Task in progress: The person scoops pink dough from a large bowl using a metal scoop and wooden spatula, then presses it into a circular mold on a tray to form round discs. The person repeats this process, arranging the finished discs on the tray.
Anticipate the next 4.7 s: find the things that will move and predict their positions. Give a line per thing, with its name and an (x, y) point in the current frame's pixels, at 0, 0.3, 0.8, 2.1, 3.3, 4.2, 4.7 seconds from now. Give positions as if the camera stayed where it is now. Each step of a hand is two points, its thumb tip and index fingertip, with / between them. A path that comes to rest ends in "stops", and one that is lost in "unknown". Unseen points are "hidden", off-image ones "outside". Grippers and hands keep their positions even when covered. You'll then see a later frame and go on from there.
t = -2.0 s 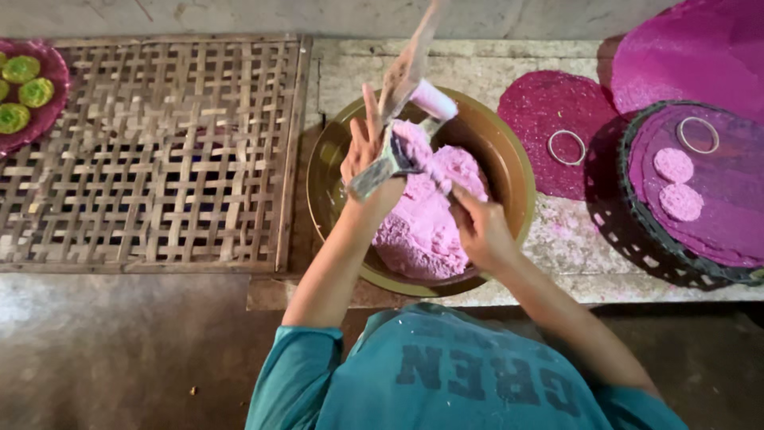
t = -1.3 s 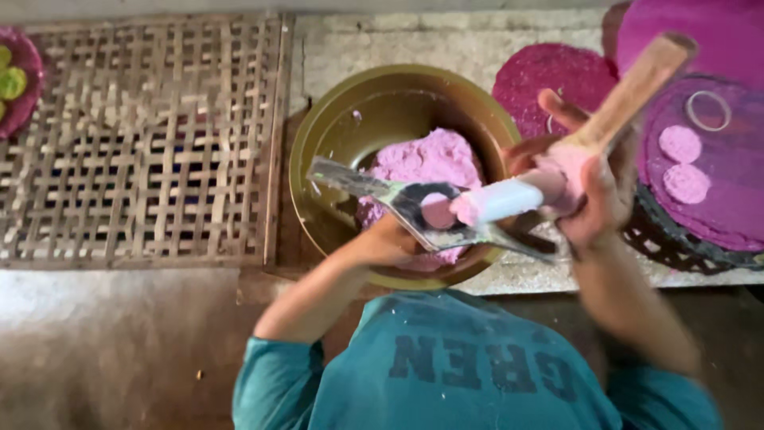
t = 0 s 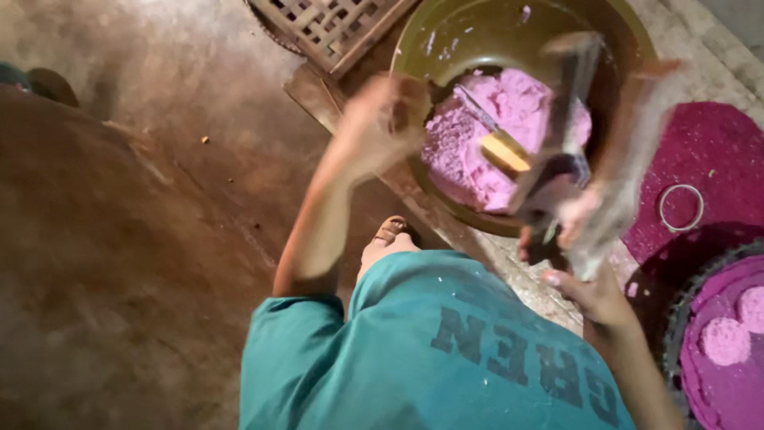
dough press barrel with handles and brass nozzle: (552, 185) (642, 202) (741, 278) outside outside outside outside
wooden press plunger with white piston: (611, 191) (671, 244) outside outside outside outside outside
round black basket tray with purple mats: (734, 340) (734, 340) (734, 340) (734, 340) outside outside outside
left hand: (406, 131)/(410, 97) (342, 79)/(318, 75) (328, 77)/(315, 79) (651, 237)/(642, 223) (733, 336)/outside outside outside
right hand: (551, 278)/(550, 231) (584, 268)/(598, 227) (673, 326)/(684, 287) outside outside outside outside

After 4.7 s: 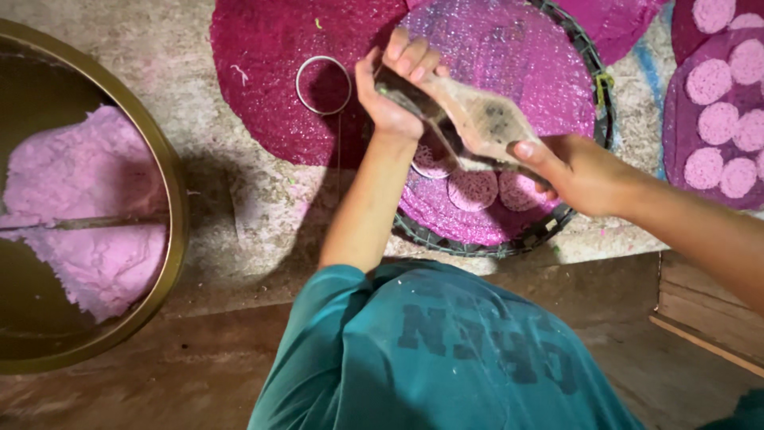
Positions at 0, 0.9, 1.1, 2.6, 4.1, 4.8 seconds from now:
dough press barrel with handles and brass nozzle: (454, 137) (449, 131) (443, 124) (444, 423) outside outside
wooden press plunger with white piston: (487, 122) (477, 115) (473, 109) outside outside outside
wooden spatula: (81, 223) (81, 223) (81, 223) (81, 223) hidden (50, 314)
left hand: (373, 49)/(389, 61) (366, 28)/(388, 43) (359, 20)/(388, 38) outside/(460, 410) outside outside
right hand: (517, 143)/(527, 177) (509, 135)/(510, 161) (498, 136)/(497, 137) outside/(556, 421) outside (40, 328)/(59, 312)

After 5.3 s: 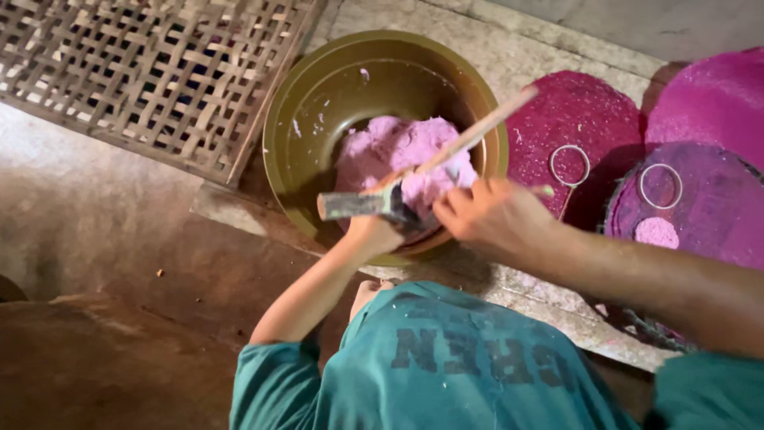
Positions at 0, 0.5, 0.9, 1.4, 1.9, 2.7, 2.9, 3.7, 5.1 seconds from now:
dough press barrel with handles and brass nozzle: (396, 201) (402, 193) (377, 175) (362, 154) (372, 139) (568, 239) (634, 296) outside outside
wooden press plunger with white piston: (442, 155) (450, 147) (417, 118) (379, 70) (364, 49) outside outside outside outside
wooden spatula: (460, 191) (467, 190) (430, 173) (419, 121) (430, 152) (387, 192) (378, 201) stops
round black basket tray with purple mats: (692, 239) (692, 239) (692, 239) (692, 239) (692, 239) (692, 239) (692, 239) (694, 247) outside
left hand: (428, 204)/(418, 167) (426, 195)/(423, 158) (395, 178)/(390, 132) (376, 140)/(354, 106) (378, 146)/(369, 111) (587, 271)/(601, 247) (660, 306)/(664, 297) (652, 199)/(641, 172) outside
right hand: (469, 211)/(459, 197) (470, 213)/(464, 196) (481, 192)/(475, 175) (455, 177)/(442, 136) (449, 181)/(442, 152) (707, 272)/(705, 241) outside outside outside/(741, 345)

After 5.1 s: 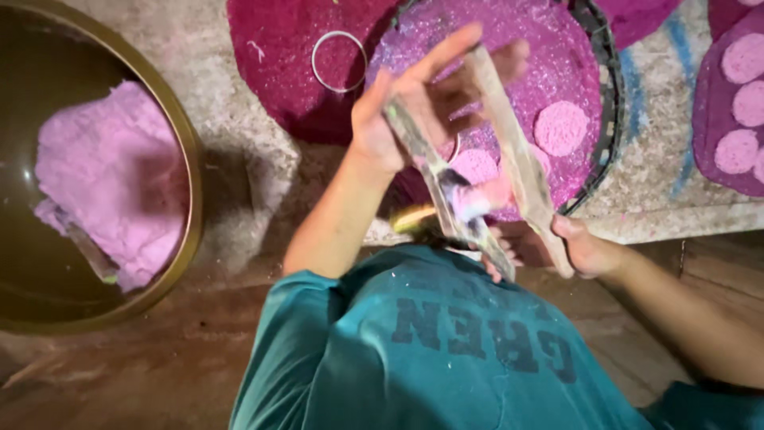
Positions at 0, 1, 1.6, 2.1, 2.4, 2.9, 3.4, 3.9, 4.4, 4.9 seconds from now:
dough press barrel with handles and brass nozzle: (454, 201) (410, 144) (412, 117) (416, 113) (411, 103) (561, 80) (514, 85) (403, 77) (404, 58) (419, 56)
wooden press plunger with white piston: (523, 173) (451, 123) (449, 102) (455, 98) (456, 93) (625, 97) (572, 80) (429, 49) (431, 37) (446, 38)
white ring mold: (437, 141) (437, 141) (437, 141) (437, 141) (437, 141) (423, 144) (405, 81) (401, 86) stops
left hand: (387, 89)/(471, 28) (304, 37)/(331, 43) outside/(342, 13) outside/(352, 10) outside/(358, 1) (422, 181)/(424, 89) (425, 70)/outside outside outside outside
right hand: (564, 220)/(490, 234) (506, 151)/(496, 191) (490, 137)/(484, 161) (500, 124)/(502, 167) (500, 126)/(485, 133) (640, 170)/(576, 123) (575, 124)/(532, 132) (473, 69)/(490, 112) (468, 55)/(484, 74) (480, 45)/(495, 80)

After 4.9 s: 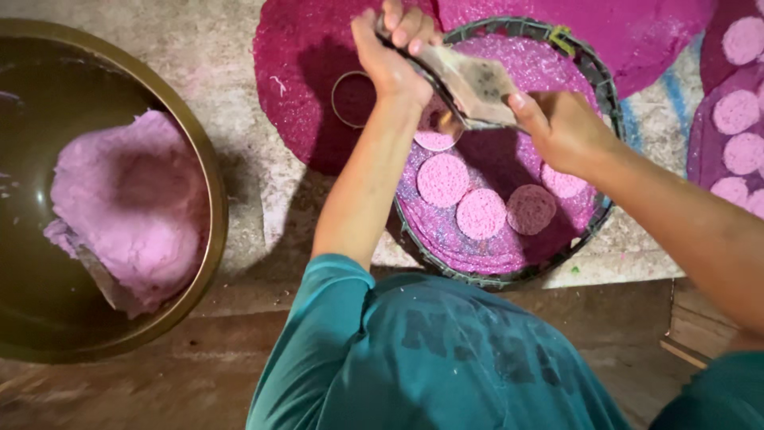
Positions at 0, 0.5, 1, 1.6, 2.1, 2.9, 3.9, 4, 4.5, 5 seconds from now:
dough press barrel with handles and brass nozzle: (451, 102) (429, 92) (620, 153) (465, 345) outside outside outside outside outside outside
wooden press plunger with white piston: (477, 88) (459, 85) (659, 147) (506, 387) outside outside outside outside outside outside
wooden spatula: (93, 269) (93, 269) (93, 269) (93, 269) (93, 269) hidden (75, 265) (38, 259) outside outside
white ring mold: (436, 124) (436, 124) (436, 125) (492, 156) stops
left hand: (367, 3)/(387, 27) outside/(380, 13) (452, 153)/(427, 82) (508, 409)/(561, 359) outside/(268, 405) outside outside outside outside outside
right hand: (509, 97)/(516, 128) (496, 100)/(498, 125) (661, 223)/(598, 200) (544, 410)/(582, 360) outside (65, 267)/(76, 258) (64, 289)/(80, 270) (22, 284)/(34, 259) outside outside

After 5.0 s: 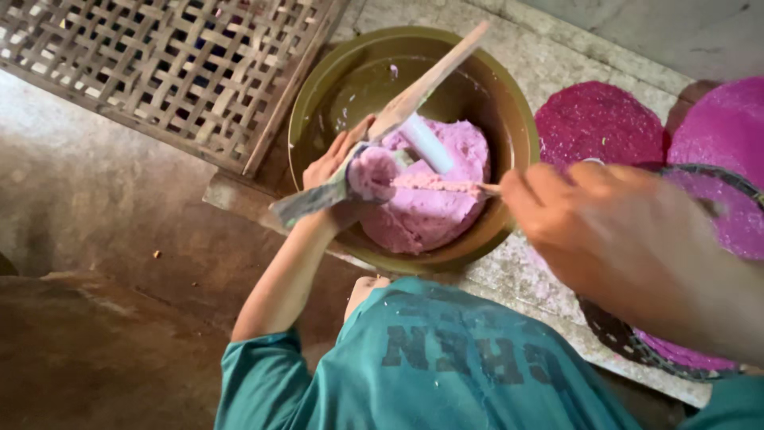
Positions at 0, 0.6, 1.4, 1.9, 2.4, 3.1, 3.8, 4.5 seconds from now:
dough press barrel with handles and brass nozzle: (368, 176) (353, 147) (337, 97) (567, 244) (664, 337) outside outside outside
wooden press plunger with white piston: (403, 107) (354, 64) (323, 31) (687, 186) outside outside outside outside
wooden spatula: (454, 186) (426, 131) (407, 174) (401, 215) stops
white ring mold: (724, 270) (724, 270) (724, 270) (724, 270) (724, 270) (727, 288) (759, 297) (758, 279)
left hand: (405, 177)/(401, 144) (368, 123)/(348, 92) (358, 88)/(316, 51) (545, 268)/(566, 237) (691, 380)/(702, 361) (731, 295)/(747, 297) outside (752, 174)/outside
right hand: (526, 205)/(511, 182) (476, 175)/(456, 127) (437, 203)/(431, 180) (716, 229)/(667, 157) outside outside outside outside

